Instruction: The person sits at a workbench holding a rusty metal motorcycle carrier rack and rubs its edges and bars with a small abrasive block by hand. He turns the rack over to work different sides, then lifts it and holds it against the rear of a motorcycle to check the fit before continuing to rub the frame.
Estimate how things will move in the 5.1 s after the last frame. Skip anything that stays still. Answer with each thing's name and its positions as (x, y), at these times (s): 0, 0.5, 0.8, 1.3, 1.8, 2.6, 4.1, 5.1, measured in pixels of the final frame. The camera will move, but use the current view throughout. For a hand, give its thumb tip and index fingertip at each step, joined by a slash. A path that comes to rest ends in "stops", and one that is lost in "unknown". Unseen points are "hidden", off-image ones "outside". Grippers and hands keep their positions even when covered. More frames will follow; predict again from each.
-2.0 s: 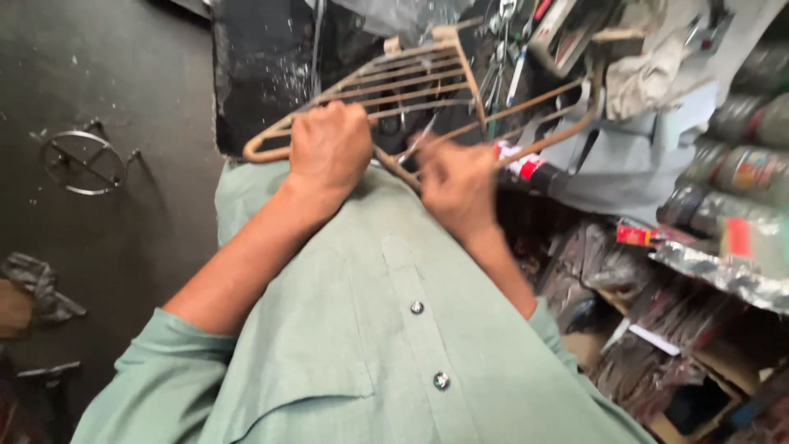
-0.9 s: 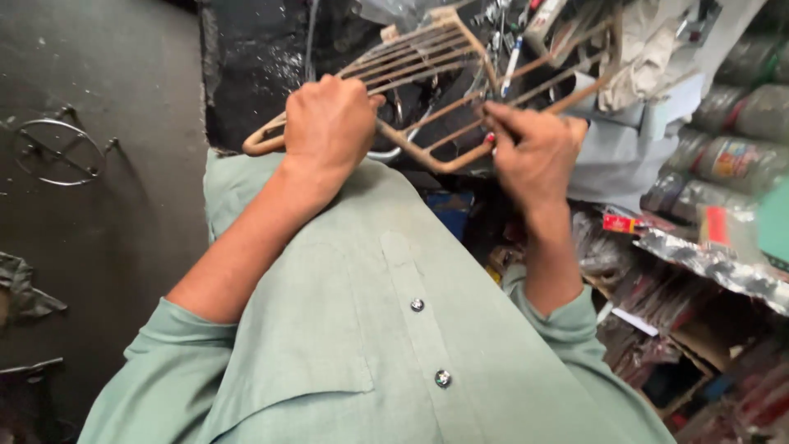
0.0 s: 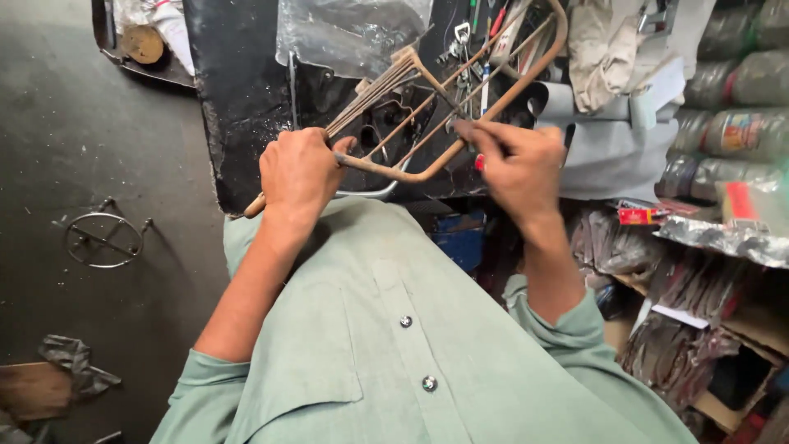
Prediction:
rusty metal motorcycle rack: (401, 99) (397, 109) (404, 112) (404, 109) (403, 108) (417, 151) (345, 135) (307, 144)
small brown abrasive piece: (465, 130) (487, 144) (448, 164) (353, 162) (378, 174) (517, 140) (443, 160) hidden
left hand: (356, 143)/(324, 156) (354, 148)/(322, 158) (360, 157)/(325, 158) (357, 151)/(327, 149) (355, 150)/(328, 146) (349, 194)/(323, 121) (251, 116)/(223, 115) (295, 132)/(239, 84)
right hand: (465, 133)/(462, 129) (474, 155)/(480, 140) (433, 179)/(450, 144) (361, 182)/(354, 154) (382, 192)/(376, 166) (565, 115)/(550, 112) (465, 150)/(442, 154) (406, 178)/(396, 187)

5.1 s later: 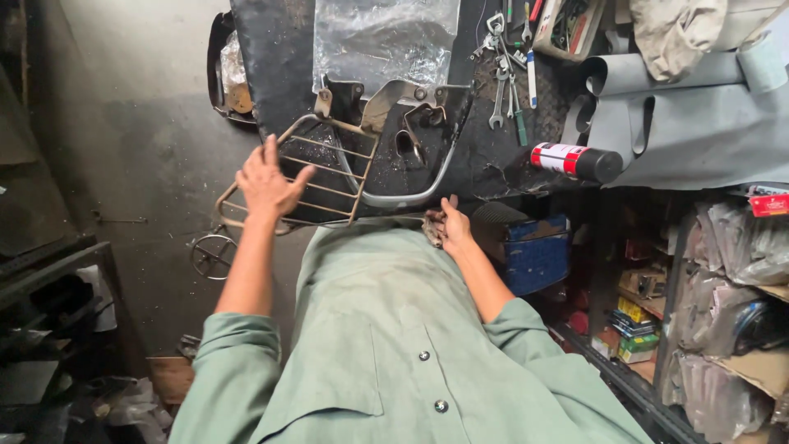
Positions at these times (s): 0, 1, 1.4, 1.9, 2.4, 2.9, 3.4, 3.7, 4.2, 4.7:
rusty metal motorcycle rack: (335, 179) (307, 187) (305, 180) (308, 187) (306, 191) (303, 194) (304, 197) (301, 194) (300, 190) (304, 197)
small brown abrasive piece: hidden (366, 117) (371, 107) (385, 127) (365, 138) (383, 131) (358, 141) (359, 137) (360, 128) (365, 131)
left hand: (313, 171)/(267, 138) (377, 156)/(300, 134) (379, 154)/(299, 136) (381, 158)/(307, 137) (376, 153)/(311, 141) (378, 156)/(315, 140) (370, 149)/(314, 141) (379, 153)/(319, 143) (377, 146)/(310, 133) (379, 158)/(314, 142)
right hand: (444, 199)/(435, 209) (374, 124)/(378, 120) (374, 114)/(381, 116) (376, 121)/(380, 120) (369, 140)/(373, 140) (374, 128)/(377, 128) (367, 147)/(361, 125) (372, 120)/(372, 115) (368, 134)/(362, 117) (390, 110)/(392, 108)

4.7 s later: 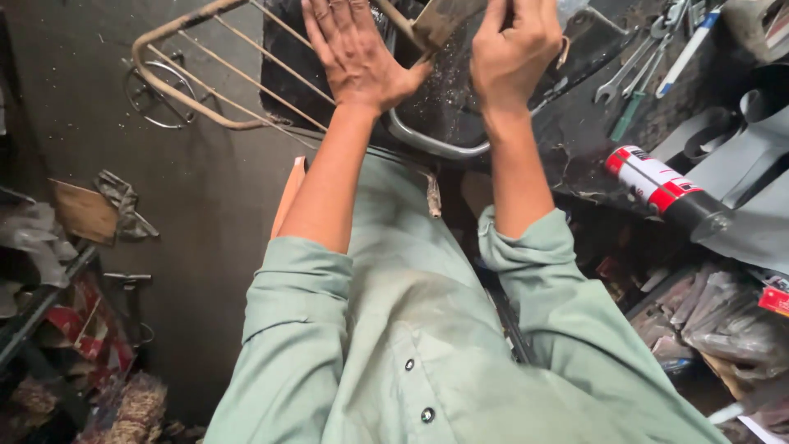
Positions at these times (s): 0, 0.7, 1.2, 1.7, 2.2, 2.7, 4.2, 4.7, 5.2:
rusty metal motorcycle rack: (298, 67) (295, 58) (295, 59) (284, 60) (287, 71) (282, 62) (281, 70) (278, 63) (271, 60)
small brown abrasive piece: (446, 9) (451, 24) (450, 26) (439, 13) (420, 23) (475, 57) hidden (406, 36) (420, 14)
left hand: (433, 59)/outside (427, 48)/outside (433, 38)/outside (414, 41)/outside (421, 49)/outside (417, 47)/outside (414, 50)/outside (419, 34)/outside (419, 40)/outside
right hand: outside (445, 23)/outside (444, 32)/(456, 7) (429, 2)/outside (421, 36)/(431, 3) (482, 55)/(483, 39) (427, 43)/outside (422, 67)/(407, 30) (419, 28)/outside

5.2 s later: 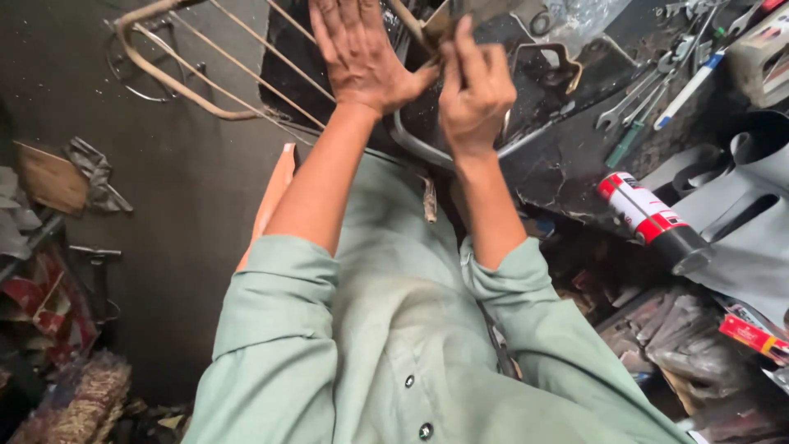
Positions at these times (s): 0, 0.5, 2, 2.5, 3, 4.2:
rusty metal motorcycle rack: (290, 59) (297, 71) (298, 48) (297, 56) (305, 79) (296, 59)
left hand: (443, 56)/outside (437, 76)/(360, 3) (408, 21)/outside (390, 1)/outside (399, 47)/(379, 9) (399, 27)/outside
right hand: (449, 48)/(463, 17) (479, 41)/(479, 34) outside outside unknown

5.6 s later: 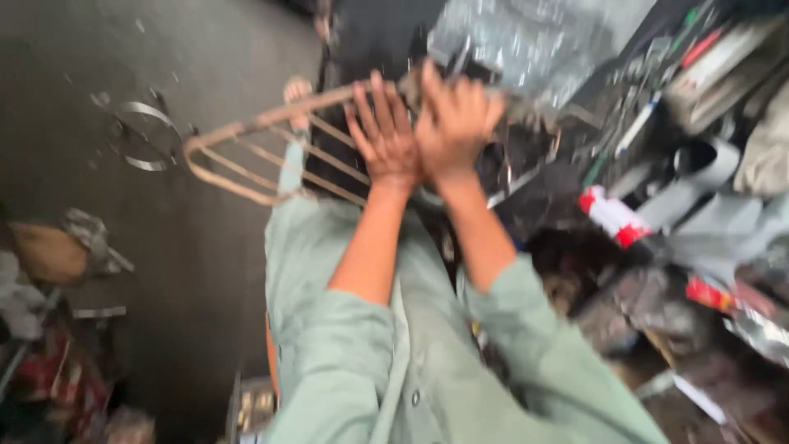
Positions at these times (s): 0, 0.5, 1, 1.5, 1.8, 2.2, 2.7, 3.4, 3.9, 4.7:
rusty metal motorcycle rack: (333, 150) (332, 154) (335, 153) (332, 147) (332, 157) (319, 167) (292, 131) (362, 153) (369, 154) (379, 170)
left hand: (412, 117)/(383, 89) (403, 107)/(385, 84) (407, 122)/(386, 92) (408, 120)/(384, 86) (408, 122)/(381, 88) (412, 104)/(387, 70) (369, 122)/(375, 94) (450, 143)/(392, 86) (463, 134)/(408, 80) (465, 143)/(417, 91)
right hand: (421, 100)/(421, 75) (420, 113)/(419, 81) (419, 102)/(421, 72) (416, 93)/(420, 65) (398, 91)/(403, 63) (387, 120)/(419, 86) (422, 94)/(464, 59) (484, 131)/(499, 115) (495, 130)/(506, 119) (504, 111)/(503, 116)

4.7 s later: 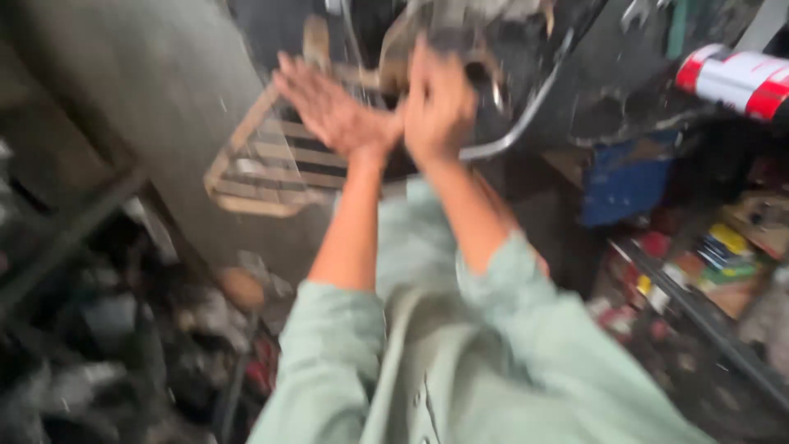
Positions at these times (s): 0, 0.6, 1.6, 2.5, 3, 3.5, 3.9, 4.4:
rusty metal motorcycle rack: (314, 142) (311, 109) (336, 122) (345, 131) (336, 136) (322, 138) (323, 132) (317, 135)
left hand: (415, 70)/(293, 51) (378, 37)/(303, 18) (380, 49)/(325, 39) (413, 56)/(317, 43) (375, 63)/(309, 39) (370, 78)/(299, 50) (405, 77)/(294, 59) (369, 72)/(291, 62)
right hand: (426, 8)/(434, 14) (407, 56)/(409, 44) (416, 35)/(421, 25) (445, 21)/(453, 22) (447, 6)/outside (425, 30)/outside (423, 19)/(424, 4) (395, 50)/(398, 26)

